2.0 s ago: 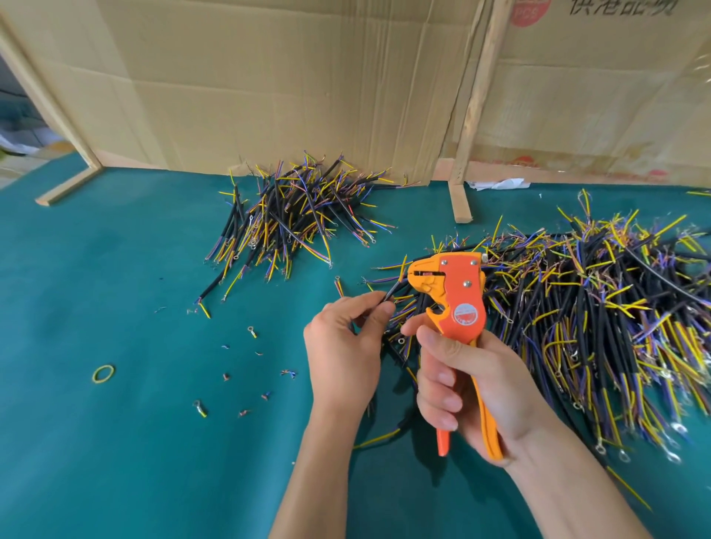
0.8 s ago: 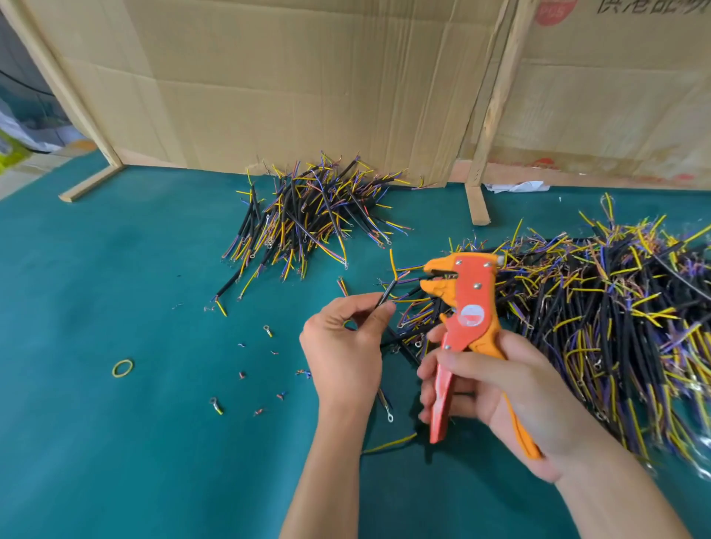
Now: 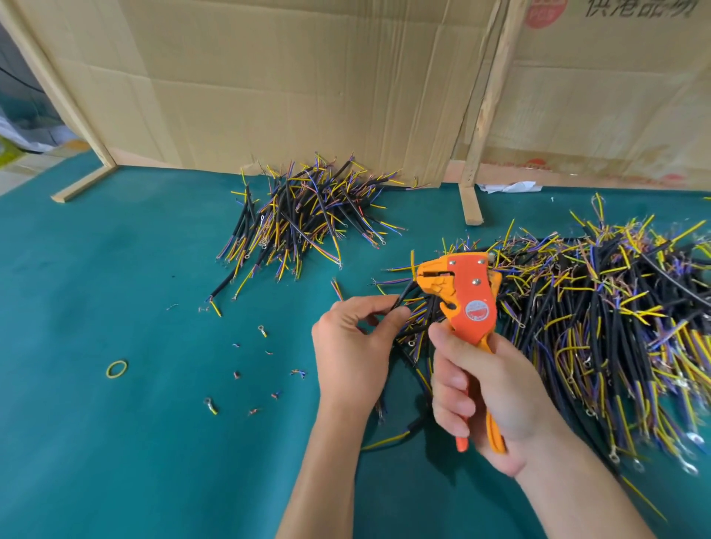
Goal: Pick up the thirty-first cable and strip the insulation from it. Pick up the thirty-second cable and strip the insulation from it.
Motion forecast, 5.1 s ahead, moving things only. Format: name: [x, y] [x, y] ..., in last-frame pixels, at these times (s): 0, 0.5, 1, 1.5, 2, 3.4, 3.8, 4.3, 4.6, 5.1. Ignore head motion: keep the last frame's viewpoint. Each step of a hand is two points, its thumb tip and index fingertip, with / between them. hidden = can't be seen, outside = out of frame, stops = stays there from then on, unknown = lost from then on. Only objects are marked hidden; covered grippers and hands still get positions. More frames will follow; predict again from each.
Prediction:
orange wire stripper: [471, 319] [527, 311] [490, 311] [520, 301] [523, 303] [472, 321] [463, 326] [461, 328] [464, 329] [497, 314]
black cable with colored wires: [384, 328] [417, 334] stops
black cable with colored wires: hidden [347, 325] [391, 307] [408, 325] [372, 303] [362, 314] [367, 317] [368, 321] [368, 322] [354, 320]
left hand: [407, 306]/[408, 303] [352, 313]/[343, 324] [403, 313]/[400, 299] [424, 330]/[425, 321] [380, 305]/[380, 295] [369, 296]/[385, 282] [379, 299]/[396, 290] [383, 300]/[402, 287] [385, 302]/[405, 287] [373, 302]/[375, 286]
right hand: [427, 330]/[449, 351] [483, 322]/[479, 295] [459, 340]/[432, 304] [485, 326]/[461, 282] [497, 324]/[473, 277] [444, 346]/[410, 323] [435, 357]/[404, 331] [432, 346]/[403, 342] [425, 336]/[418, 350] [466, 334]/[447, 320]

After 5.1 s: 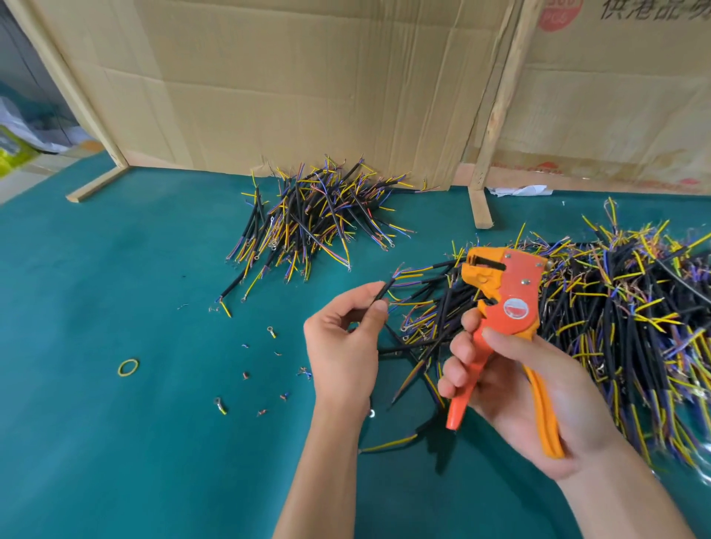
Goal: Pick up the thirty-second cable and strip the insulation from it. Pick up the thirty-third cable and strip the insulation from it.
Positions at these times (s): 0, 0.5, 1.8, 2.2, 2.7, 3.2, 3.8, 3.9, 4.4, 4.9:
orange wire stripper: [510, 319] [464, 334] [500, 322] [437, 345] [429, 345] [455, 336] [490, 323] [498, 320] [491, 326] [510, 319]
black cable with colored wires: [363, 322] [366, 324] [407, 311] hidden hidden hidden hidden hidden hidden hidden
black cable with colored wires: [238, 280] [238, 280] [238, 280] [237, 266] [195, 286] [320, 335] [407, 386] [420, 377] [386, 299] [413, 318]
left hand: [383, 305]/[385, 289] [389, 310]/[393, 294] [411, 307]/[432, 286] [233, 277]/[239, 261] [169, 296]/[165, 297] [306, 372]/[312, 374] [425, 336]/[430, 334] [425, 326]/[426, 327] [345, 279]/[308, 282] [426, 308]/[436, 305]
right hand: [478, 339]/[458, 324] [429, 358]/[411, 344] [466, 320]/[451, 323] [433, 394]/[385, 367] [409, 411]/[386, 361] [450, 402]/[391, 344] [476, 373]/[429, 305] [478, 369]/[434, 302] [483, 369]/[426, 327] [493, 350]/[449, 298]

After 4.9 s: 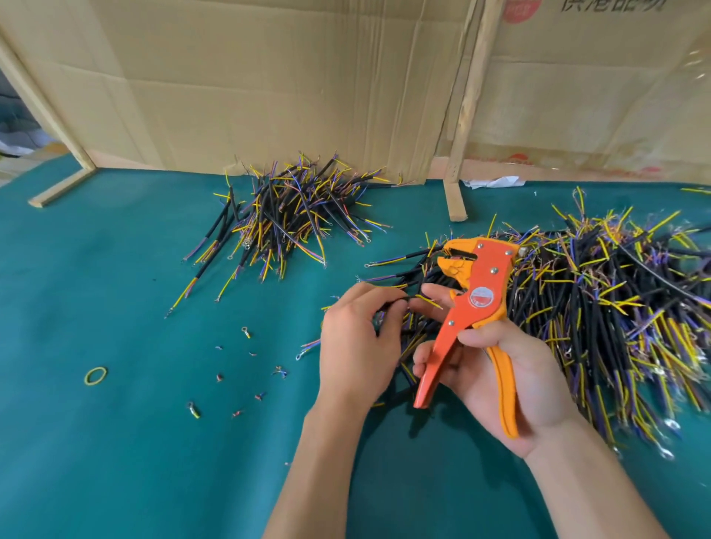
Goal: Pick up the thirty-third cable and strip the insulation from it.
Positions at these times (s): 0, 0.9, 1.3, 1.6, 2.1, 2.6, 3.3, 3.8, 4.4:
orange wire stripper: [477, 308] [456, 317] [464, 316] [447, 327] [447, 329] [460, 318] [434, 330] [458, 321] [437, 324]
black cable with colored wires: [383, 311] [367, 316] [342, 313] [342, 314] [348, 315] [350, 317] [343, 325] [363, 317] [372, 322]
left hand: [398, 302]/[409, 298] [394, 301]/[397, 291] [366, 296]/[368, 284] [367, 300]/[374, 290] [376, 306]/[386, 296] [381, 293]/[386, 285] [370, 297]/[383, 295] [379, 309]/[399, 289] [186, 287]/[175, 287]
right hand: [460, 340]/[419, 291] [430, 347]/[408, 301] [439, 313]/[404, 301] [414, 346]/[385, 335] [415, 321]/[407, 351] [422, 325]/[421, 332] [398, 356]/[396, 351] [426, 307]/[433, 340] [404, 352]/[396, 334]

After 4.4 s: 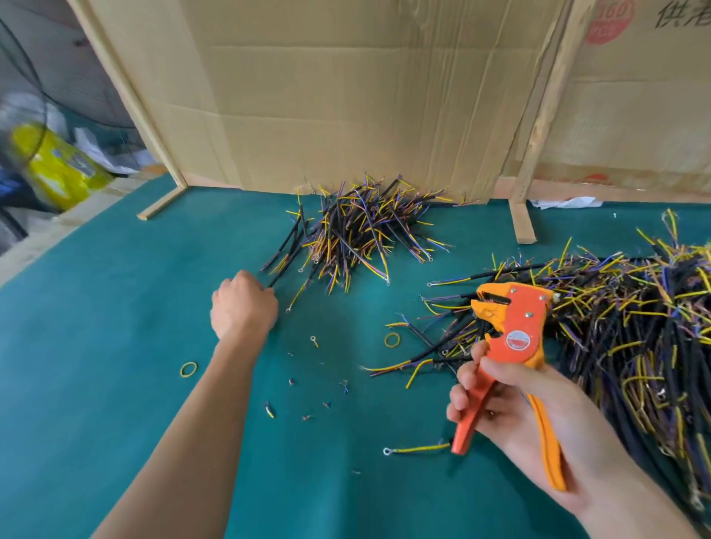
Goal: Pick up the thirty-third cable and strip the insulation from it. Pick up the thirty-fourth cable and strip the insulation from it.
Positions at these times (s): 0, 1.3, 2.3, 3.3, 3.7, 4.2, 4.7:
orange wire stripper: [513, 350] [579, 336] [523, 353] [547, 347] [553, 354] [604, 337] [531, 348]
black cable with colored wires: [278, 276] [483, 370] [419, 331] [422, 329] [435, 334] [461, 317] hidden
left hand: [262, 295]/[252, 295] [488, 363]/[478, 361] [445, 310]/[450, 312] [442, 304]/[453, 309] [453, 312]/[462, 314] [474, 296]/[489, 288] [305, 289]/[301, 285]
right hand: [480, 376]/[467, 356] [543, 349]/[505, 317] [489, 377]/[459, 356] [520, 361]/[477, 351] [512, 381]/[497, 371] [572, 344]/[546, 328] [497, 373]/[473, 362]

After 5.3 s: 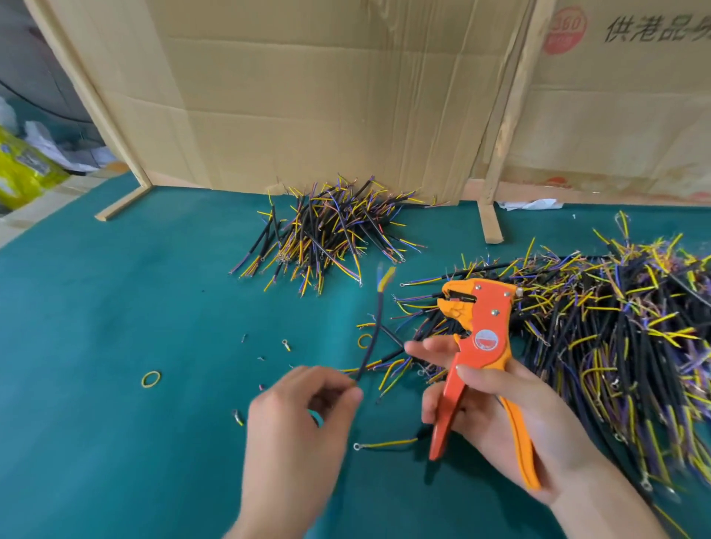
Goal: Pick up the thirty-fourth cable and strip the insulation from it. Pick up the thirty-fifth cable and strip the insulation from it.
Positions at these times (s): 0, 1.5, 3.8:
orange wire stripper: [482, 349] [490, 356] [503, 344]
black cable with colored wires: [372, 342] [395, 335] [403, 327]
left hand: [358, 402]/[359, 405] [413, 326]/[421, 325] [265, 264]/[269, 249]
right hand: [458, 383]/[422, 353] [458, 387]/[427, 361] [470, 356]/[442, 346]

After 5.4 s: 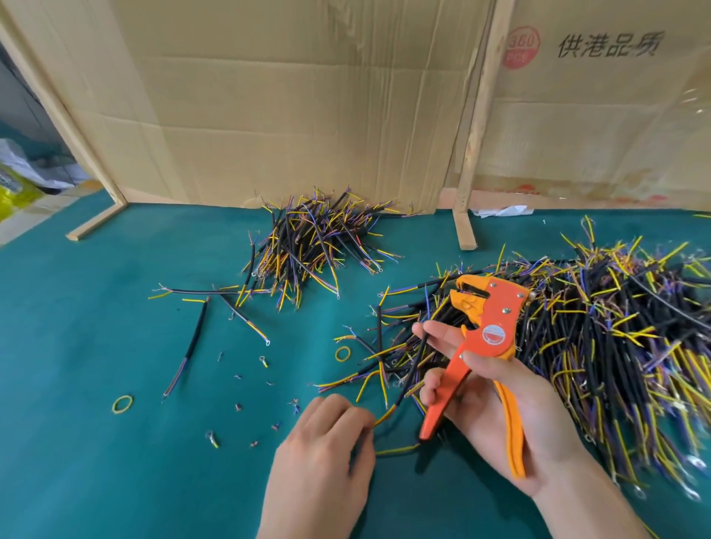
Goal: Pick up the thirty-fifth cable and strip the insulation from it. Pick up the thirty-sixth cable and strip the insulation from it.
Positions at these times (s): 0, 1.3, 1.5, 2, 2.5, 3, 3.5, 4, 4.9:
orange wire stripper: [489, 345] [463, 365] [464, 365] [504, 343] [460, 358] [460, 363] [468, 357] [475, 351] [470, 356]
black cable with colored wires: [417, 361] [379, 338] [381, 339] [377, 330] [360, 339] [375, 345] [399, 322] hidden hidden
black cable with colored wires: [196, 336] [196, 336] [196, 336] [196, 336] [196, 336] [196, 336] [196, 336] [196, 327] [362, 353]
left hand: [370, 438]/[373, 438] [383, 329]/[395, 323] [382, 334]/[397, 323] [397, 320]/[390, 308] [375, 313]/[386, 315] [396, 329]/[409, 324] [417, 316]/[425, 309] [207, 326]/[184, 329] [371, 350]/[383, 338]
right hand: [490, 339]/[447, 317] [429, 384]/[399, 377] [432, 355]/[409, 381] [473, 342]/[445, 326] [438, 362]/[407, 331] [423, 390]/[411, 383] unknown

